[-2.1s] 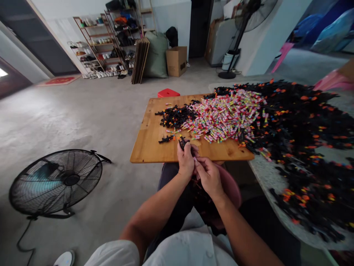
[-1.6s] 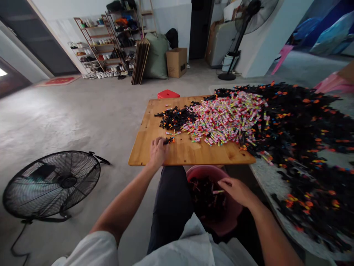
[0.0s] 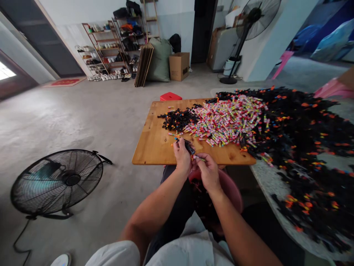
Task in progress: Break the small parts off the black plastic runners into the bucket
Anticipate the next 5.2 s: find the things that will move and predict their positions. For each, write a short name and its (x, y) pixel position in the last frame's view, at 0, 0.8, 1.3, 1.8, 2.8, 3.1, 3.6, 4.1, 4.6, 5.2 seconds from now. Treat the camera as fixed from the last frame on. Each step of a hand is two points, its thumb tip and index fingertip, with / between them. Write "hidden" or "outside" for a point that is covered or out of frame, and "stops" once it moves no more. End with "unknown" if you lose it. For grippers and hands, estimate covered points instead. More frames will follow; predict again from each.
small pink and white tube: (199, 157) (198, 156) (202, 156) (214, 177) hidden hidden hidden hidden hidden hidden
black plastic toy gun piece: hidden hidden hidden hidden hidden (167, 132) (201, 150) (206, 160) stops
small pink and white tube: hidden hidden hidden hidden hidden (196, 137) (218, 153) (214, 158) (214, 158) (215, 161)
left hand: (181, 137)/(185, 143) (181, 137)/(184, 143) (182, 140)/(184, 145) (173, 143)/(173, 142) (168, 124)/(170, 124) (166, 128)/(167, 129) (194, 147)/(192, 150) (210, 167)/(214, 159) (212, 167)/(212, 163) (210, 168)/(209, 160)
right hand: (196, 158)/(196, 157) (198, 156)/(198, 156) (202, 156)/(201, 156) (214, 172)/(213, 175) (199, 139)/(196, 137) (196, 139)/(195, 139) (219, 150)/(218, 150) (214, 156)/(212, 155) (216, 159)/(211, 156) (216, 160)/(211, 159)

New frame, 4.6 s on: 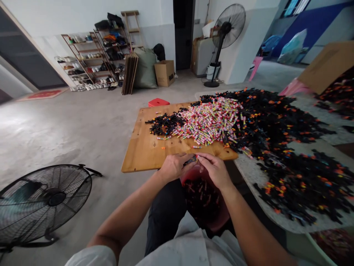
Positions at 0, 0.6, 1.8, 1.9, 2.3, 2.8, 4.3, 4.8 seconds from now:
black plastic toy gun piece: (190, 160) (191, 160) (194, 160) (194, 160) (194, 160) (194, 161) (195, 172) hidden
left hand: (196, 165)/(196, 161) (195, 166)/(194, 160) (198, 165)/(193, 162) (198, 166)/(194, 162) (199, 166)/(195, 162) (199, 167)/(196, 162) (199, 175)/(200, 170) (183, 155)/(185, 149)
right hand: (199, 157)/(195, 155) (199, 159)/(196, 158) (204, 157)/(199, 160) (205, 156)/(200, 159) (203, 157)/(199, 160) (205, 156)/(203, 162) (202, 170)/(201, 178) (208, 191)/(210, 196)

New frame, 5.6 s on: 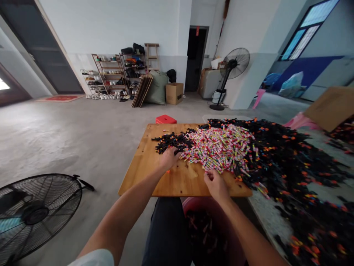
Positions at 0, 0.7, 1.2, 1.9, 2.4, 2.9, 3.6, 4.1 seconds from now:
black plastic toy gun piece: (176, 151) (204, 182) (207, 187) (207, 195) (207, 197) hidden hidden hidden
small pink and white tube: (207, 174) (223, 184) (226, 192) (221, 197) (219, 198) hidden hidden hidden
small pink and white tube: hidden hidden hidden hidden hidden hidden (205, 165) (207, 184)
left hand: (182, 153)/(180, 154) (213, 188)/(212, 185) (216, 194)/(219, 187) (216, 200)/(219, 199) (218, 205)/(217, 207) (174, 156)/(175, 155) (175, 158)/(171, 153) unknown
right hand: (205, 174)/(206, 175) (222, 184)/(220, 183) (224, 192)/(216, 184) (220, 199)/(214, 197) (217, 194)/(218, 198) (214, 203)/(216, 208) (204, 167)/(203, 168) (206, 188)/(203, 187)

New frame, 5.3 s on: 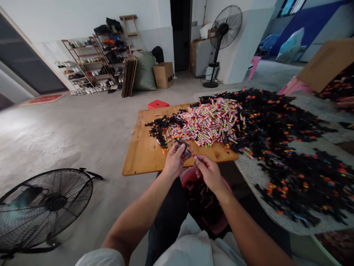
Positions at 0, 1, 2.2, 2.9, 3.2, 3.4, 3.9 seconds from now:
black plastic toy gun piece: hidden hidden (164, 143) (155, 146) (163, 150) (174, 150) (177, 150)
small pink and white tube: hidden hidden hidden (170, 142) (176, 152) (181, 157) (185, 160)
left hand: (185, 145)/(184, 144) (188, 147)/(187, 149) (163, 147)/(167, 143) (158, 147)/(157, 146) (163, 143)/(163, 142) (172, 142)/(172, 144) (174, 142)/(174, 143)
right hand: (195, 160)/(192, 160) (198, 162)/(194, 162) (176, 143)/(171, 142) (168, 143)/(169, 141) (175, 154)/(174, 154) (180, 159)/(178, 159) (185, 163)/(183, 166)

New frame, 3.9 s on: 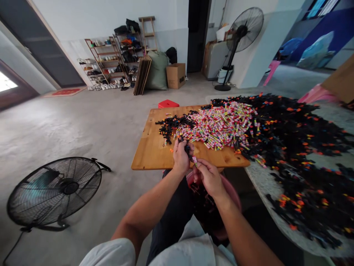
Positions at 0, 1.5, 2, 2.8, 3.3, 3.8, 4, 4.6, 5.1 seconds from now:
black plastic toy gun piece: hidden hidden (155, 141) (177, 144) (192, 146) (193, 149) (194, 149) (194, 158) hidden
small pink and white tube: hidden hidden hidden (185, 154) (203, 158) (204, 160) (204, 160) (208, 166) hidden
left hand: (186, 141)/(186, 142) (169, 136)/(164, 134) (153, 135)/(156, 139) (169, 132)/(174, 139) (184, 133)/(188, 140) (186, 136)/(190, 141) (187, 137)/(190, 143) (174, 143)/(178, 147) (169, 136)/(171, 131)
right hand: (196, 163)/(193, 166) (208, 175)/(207, 179) (173, 137)/(177, 135) (186, 155)/(186, 154) (206, 161)/(204, 159) (208, 161)/(207, 161) (208, 160)/(209, 161) (211, 167)/(211, 170) (183, 162)/(181, 162)

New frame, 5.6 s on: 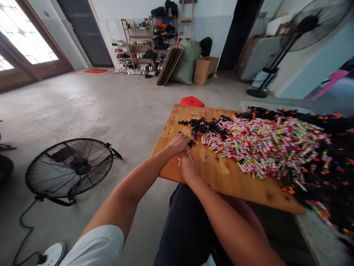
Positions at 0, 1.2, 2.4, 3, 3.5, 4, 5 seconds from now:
black plastic toy gun piece: (190, 143) (206, 149) (255, 198) (258, 201) (256, 202) (248, 200) hidden
small pink and white tube: (180, 158) (263, 239) (283, 234) (290, 239) (287, 240) (287, 237) hidden
black plastic toy gun piece: hidden hidden (198, 174) (198, 174) (198, 174) (198, 174) (175, 158)
left hand: (188, 146)/(189, 144) (211, 150)/(207, 150) (265, 198)/(258, 195) (268, 207)/(260, 202) (267, 206)/(260, 201) (259, 206)/(253, 206) (177, 159)/(175, 157)
right hand: (182, 159)/(182, 158) (259, 238)/(248, 232) (284, 238)/(270, 224) (290, 242)/(276, 230) (287, 241)/(275, 232) (290, 235)/(280, 231) (208, 147)/(209, 144)

